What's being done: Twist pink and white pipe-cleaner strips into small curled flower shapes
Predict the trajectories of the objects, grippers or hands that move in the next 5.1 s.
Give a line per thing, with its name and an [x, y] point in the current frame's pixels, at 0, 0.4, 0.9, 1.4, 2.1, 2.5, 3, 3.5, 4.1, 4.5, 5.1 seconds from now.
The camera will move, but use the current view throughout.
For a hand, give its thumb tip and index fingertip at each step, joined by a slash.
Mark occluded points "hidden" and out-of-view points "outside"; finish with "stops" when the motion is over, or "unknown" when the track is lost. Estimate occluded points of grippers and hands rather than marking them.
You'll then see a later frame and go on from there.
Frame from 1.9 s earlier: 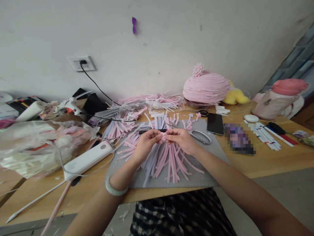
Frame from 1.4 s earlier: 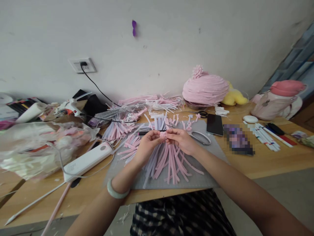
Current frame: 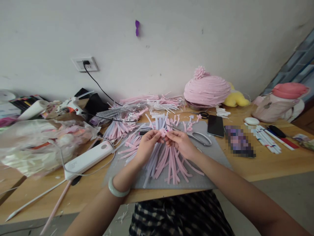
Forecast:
small pink pipe-cleaner flower: [163, 133] [165, 135] [165, 138] [166, 141] [166, 140] [166, 138] stops
left hand: [163, 134]/[163, 137] [163, 134]/[163, 142] [164, 135]/[163, 144] [166, 139]/[161, 147] [165, 138]/[164, 145] [164, 137]/[163, 145] [164, 135]/[163, 142] [166, 137]/[165, 140] [163, 136]/[163, 141] [164, 134]/[163, 137] [164, 137]/[163, 140]
right hand: [166, 135]/[166, 138] [166, 136]/[168, 141] [168, 140]/[169, 142] [168, 143]/[167, 144] [167, 139]/[167, 139] [165, 138]/[166, 139] [166, 136]/[165, 139] [167, 135]/[166, 138] [166, 136]/[165, 139] [166, 135]/[166, 136] [165, 137]/[165, 139]

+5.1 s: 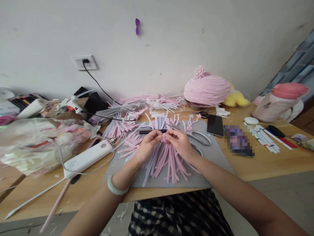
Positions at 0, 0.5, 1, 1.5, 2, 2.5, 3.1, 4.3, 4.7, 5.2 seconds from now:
small pink pipe-cleaner flower: [163, 137] [164, 135] [163, 136] [163, 136] [160, 130] [160, 130] [153, 132] [160, 138] [163, 142] [164, 142]
small pink pipe-cleaner flower: [190, 125] [190, 125] [190, 125] [188, 123] [184, 113] [172, 127] [173, 125] [168, 133] [168, 133] [168, 129]
left hand: [164, 136]/[162, 139] [162, 133]/[161, 135] [167, 135]/[164, 135] [164, 134]/[164, 135] [160, 132]/[159, 127] [158, 134]/[161, 127] [152, 130]/[155, 130] [160, 136]/[159, 136] [164, 138]/[163, 141] [164, 140]/[164, 142]
right hand: [165, 136]/[164, 138] [167, 135]/[161, 131] [168, 137]/[163, 137] [187, 124]/[180, 125] [184, 118]/[180, 117] [173, 126]/[171, 128] [176, 124]/[173, 122] [174, 139]/[166, 137] [170, 136]/[168, 139] [169, 137]/[168, 133]

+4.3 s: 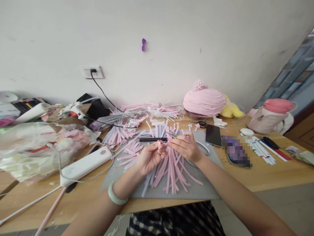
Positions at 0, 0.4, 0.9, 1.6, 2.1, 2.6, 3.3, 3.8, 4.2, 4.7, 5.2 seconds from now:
small pink pipe-cleaner flower: [161, 146] [164, 150] [165, 150] [165, 153] [159, 145] [161, 146] [165, 151] [164, 153] [163, 154] [163, 152] [163, 155]
small pink pipe-cleaner flower: [169, 141] [169, 141] [170, 137] [172, 142] [171, 139] [171, 145] [171, 140] [173, 137] [169, 146] [170, 148] [172, 145]
left hand: [161, 144]/[160, 144] [165, 146]/[164, 149] [165, 148]/[165, 150] [167, 150]/[166, 152] [161, 144]/[160, 143] [163, 146]/[162, 145] [168, 152]/[168, 156] [165, 144]/[166, 141] [168, 149]/[165, 150] [165, 149]/[165, 150] [167, 152]/[168, 153]
right hand: [175, 147]/[167, 145] [170, 144]/[169, 147] [170, 145]/[168, 141] [171, 143]/[175, 150] [174, 144]/[167, 139] [174, 149]/[168, 148] [173, 142]/[172, 145] [176, 137]/[175, 138] [171, 148]/[168, 147] [173, 150]/[168, 154] [170, 150]/[168, 152]

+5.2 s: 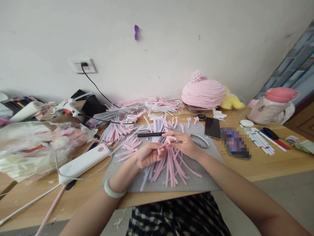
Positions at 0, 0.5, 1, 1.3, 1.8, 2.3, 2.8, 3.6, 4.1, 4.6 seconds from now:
small pink pipe-cleaner flower: [161, 150] hidden hidden hidden hidden hidden hidden hidden [160, 148] [159, 144]
small pink pipe-cleaner flower: [170, 140] [166, 140] [167, 142] [168, 141] [169, 140] [168, 142] [168, 137] [168, 131] [169, 136] [170, 139]
left hand: [165, 147]/[166, 148] [166, 145]/[163, 147] [163, 142]/[161, 146] [166, 142]/[163, 146] [164, 147]/[164, 149] [162, 140]/[160, 143] [162, 139]/[160, 142] [159, 137]/[157, 140] [163, 144]/[160, 146] [165, 148]/[164, 149]
right hand: [168, 145]/[166, 147] [165, 138]/[164, 134] [168, 144]/[163, 143] [168, 139]/[170, 146] [166, 140]/[169, 141] [169, 143]/[168, 145] [169, 137]/[164, 133] [174, 132]/[170, 128] [172, 136]/[171, 140] [174, 140]/[170, 135]

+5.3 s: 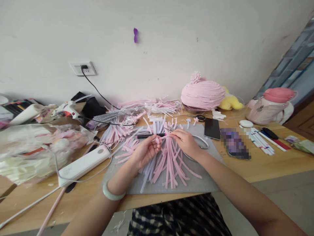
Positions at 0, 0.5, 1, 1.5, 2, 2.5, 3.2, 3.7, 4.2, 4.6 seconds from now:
small pink pipe-cleaner flower: [158, 140] [161, 140] [161, 143] [162, 139] [162, 143] [162, 145] [182, 130] [196, 120] stops
small pink pipe-cleaner flower: [168, 134] [168, 135] [168, 134] [167, 134] [167, 136] [167, 139] [190, 116] [200, 122] stops
left hand: [158, 137]/[159, 140] [165, 141]/[164, 142] [164, 142]/[164, 137] [164, 142]/[166, 143] [161, 138]/[164, 144] [163, 140]/[160, 145] [157, 143]/[153, 147] [155, 144]/[153, 149] [151, 143]/[151, 143] [158, 139]/[160, 139]
right hand: [170, 136]/[167, 138] [171, 137]/[167, 138] [173, 132]/[171, 134] [171, 135]/[170, 135] [170, 140]/[167, 140] [167, 143]/[164, 145] [187, 118]/[190, 120] [169, 141]/[168, 142] [156, 145]/[153, 143] [161, 138]/[159, 137]

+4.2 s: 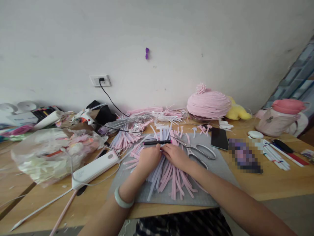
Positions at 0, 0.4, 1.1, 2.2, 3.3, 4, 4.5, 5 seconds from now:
long white pipe cleaner: hidden [159, 154] [208, 98] [168, 145] [181, 141] [199, 156] [193, 159] [194, 163]
black pen with pink tip: [158, 142] [158, 142] [158, 142] [158, 142] [158, 142] [158, 142] [160, 133] [174, 141]
left hand: [158, 150]/[158, 151] [166, 147]/[167, 147] [174, 162]/[174, 152] [169, 147]/[168, 148] [157, 142]/[157, 145] [171, 152]/[172, 159] [157, 142]/[158, 143] [164, 144]/[167, 151]
right hand: [163, 153]/[160, 151] [168, 146]/[166, 145] [195, 110]/[191, 113] [175, 144]/[166, 141] [209, 143]/[203, 143] [175, 155]/[173, 156] [166, 141]/[166, 146] [162, 144]/[167, 157]

